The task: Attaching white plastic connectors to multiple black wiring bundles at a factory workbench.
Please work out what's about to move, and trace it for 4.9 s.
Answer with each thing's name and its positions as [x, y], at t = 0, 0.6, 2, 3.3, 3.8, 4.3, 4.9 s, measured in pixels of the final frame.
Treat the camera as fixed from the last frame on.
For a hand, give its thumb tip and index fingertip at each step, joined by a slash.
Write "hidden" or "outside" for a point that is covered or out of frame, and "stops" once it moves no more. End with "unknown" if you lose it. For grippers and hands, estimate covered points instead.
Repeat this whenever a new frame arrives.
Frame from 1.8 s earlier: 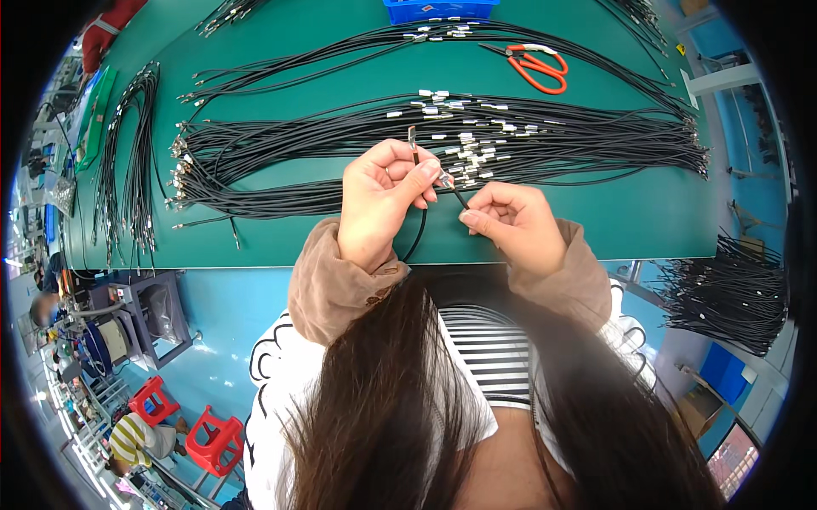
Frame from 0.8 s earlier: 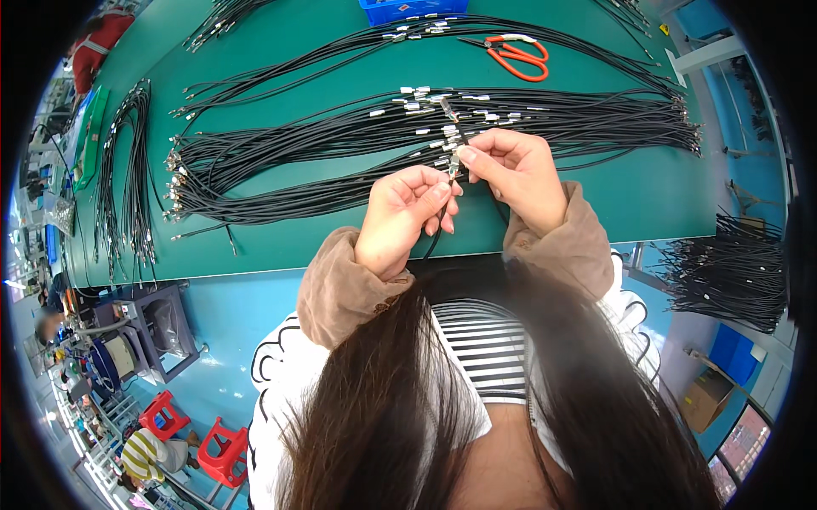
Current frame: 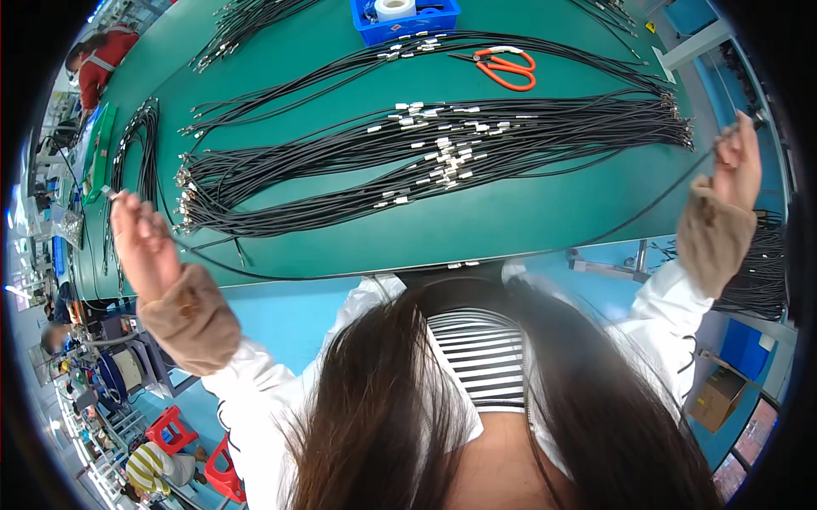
black cable with white sleeves and metal terminals: [462, 264] [417, 51] hidden hidden hidden hidden hidden
black cable with white sleeves and metal terminals: hidden hidden [426, 208] [496, 194] [568, 180] [512, 271] [439, 275]
left hand: [118, 207]/[127, 195] [203, 134]/[205, 123] [385, 220]/[384, 212] [339, 221]/[350, 209] [281, 199]/[284, 196] [214, 287]/[212, 283] [399, 185]/[402, 187]
right hand: [743, 122]/[735, 109] [670, 91]/[658, 81] [505, 201]/[504, 192] [714, 192]/[722, 190] [739, 225]/[741, 220] [740, 233]/[735, 221] [476, 215]/[476, 219]

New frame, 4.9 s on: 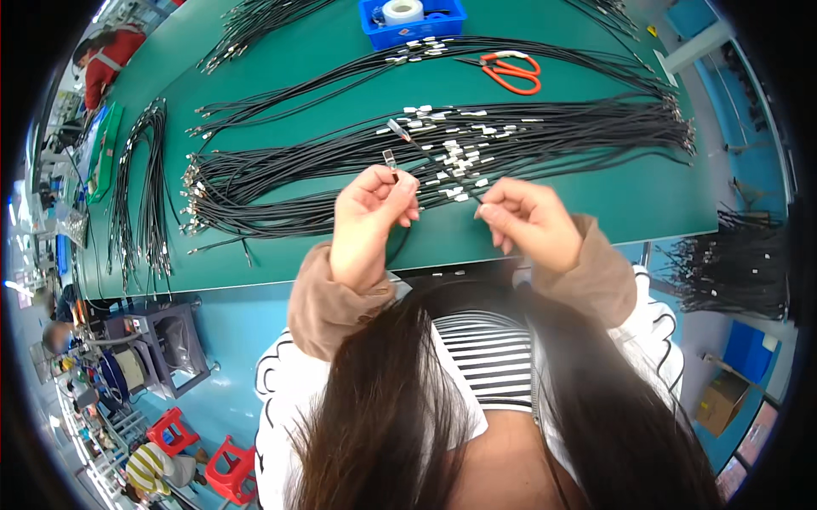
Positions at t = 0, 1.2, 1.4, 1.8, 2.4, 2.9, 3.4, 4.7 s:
black cable with white sleeves and metal terminals: [448, 273] [421, 251] [421, 250] [422, 250] [422, 251] [437, 257] [448, 252] [433, 49]
left hand: [408, 182]/[411, 184] [419, 174]/[409, 182] [420, 176]/[408, 183] [423, 176]/[411, 183] [424, 172]/[413, 182] [456, 197]/[451, 202] [460, 207]/[466, 211] [137, 165]/[145, 151]
right hand: [485, 213]/[484, 217] [462, 223]/[461, 227] [465, 220]/[466, 222] [463, 223]/[464, 227] [462, 224]/[456, 237] [476, 168]/[469, 172] [467, 174]/[461, 179] [739, 117]/[727, 101]

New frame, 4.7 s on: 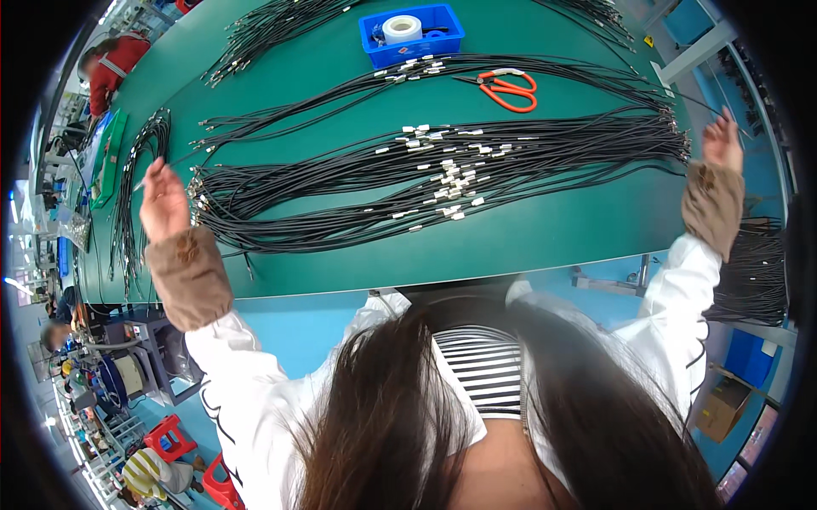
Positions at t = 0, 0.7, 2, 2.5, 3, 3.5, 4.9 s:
black cable with white sleeves and metal terminals: [428, 73] [411, 71] hidden hidden hidden hidden hidden
black cable with white sleeves and metal terminals: hidden hidden [292, 219] [334, 264] [485, 218] [502, 276] [399, 248]
left hand: [142, 180]/[150, 166] [308, 136]/[305, 113] [192, 233]/[210, 225] [218, 275]/[229, 269] [339, 254]/[349, 238] [226, 313]/[225, 310] [426, 185]/[420, 181]
right hand: [733, 123]/[720, 107] [584, 100]/[588, 79] [598, 151]/[568, 143] [582, 230]/[534, 261] [756, 196]/[750, 199] [720, 237]/[711, 235] [452, 227]/[455, 233]

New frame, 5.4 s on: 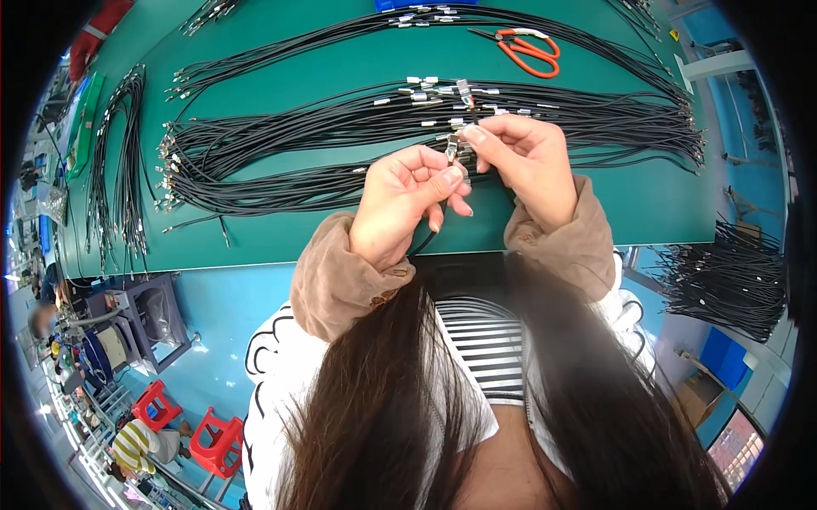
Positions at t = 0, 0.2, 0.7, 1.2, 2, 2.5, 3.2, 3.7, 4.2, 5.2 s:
black cable with white sleeves and metal terminals: [425, 245] [427, 245] [449, 260] [453, 77] [429, 12] hidden hidden hidden hidden hidden
black cable with white sleeves and metal terminals: hidden hidden hidden hidden [441, 187] [374, 184] [516, 253] [478, 273] [405, 222] [411, 229]
left hand: [458, 172]/[457, 171] [462, 175]/[459, 176] [425, 171]/[420, 167] [75, 180]/[83, 168] [401, 201]/[403, 191] [296, 193]/[304, 198] [197, 259]/[198, 253] [264, 164]/[274, 154] [440, 148]/[429, 144] [441, 152]/[438, 150]
right hand: [473, 138]/[467, 139] [464, 140]/[461, 142] [490, 162]/[493, 153] unknown

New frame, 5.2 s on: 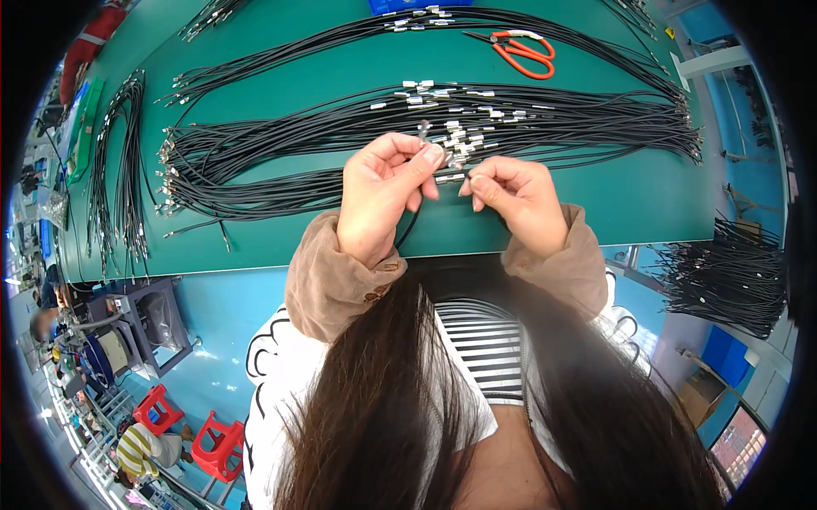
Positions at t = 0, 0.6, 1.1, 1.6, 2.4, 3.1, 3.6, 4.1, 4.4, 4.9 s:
black cable with white sleeves and metal terminals: [408, 231] [413, 231] [428, 243] [430, 245] [439, 285] [702, 296] [707, 239] [756, 278] hidden hidden
left hand: [437, 154]/[434, 152] [430, 150]/[430, 148] [460, 178]/[460, 175] [459, 183]/[466, 185] [106, 256]/[109, 242] [105, 170]/[125, 130] [643, 245]/[674, 259] [321, 245]/[323, 201] [335, 227]/[337, 214] [388, 195]/[387, 191]
right hand: [474, 181]/[469, 190] [470, 181]/[466, 190] [473, 147]/[466, 139] [473, 152]/[466, 151] [767, 233]/[764, 216] unknown

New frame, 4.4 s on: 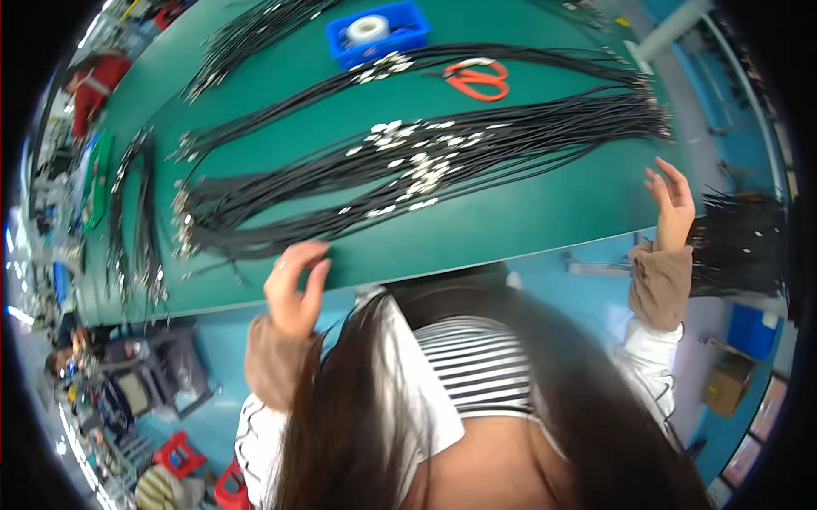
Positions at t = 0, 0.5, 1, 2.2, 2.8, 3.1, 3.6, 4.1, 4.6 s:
black cable with white sleeves and metal terminals: [424, 204] [418, 213] [362, 194] [400, 253] [391, 256] [391, 263] [420, 266] [421, 268] [442, 271]
left hand: [324, 263]/[323, 251] [366, 231]/[364, 227] [196, 243]/[195, 231] [405, 185]/[400, 178] [387, 181]/[386, 183] [389, 185]/[388, 186] [427, 208]/[435, 216] [440, 220]/[428, 223] [409, 207]/[402, 203]
right hand: [660, 176]/[667, 161] [504, 194]/[504, 186] [671, 149]/[662, 140] [439, 226]/[439, 231] [436, 222]/[440, 224] [450, 213]/[449, 209] [438, 185]/[434, 188] [436, 182]/[434, 192] [475, 171]/[482, 172]

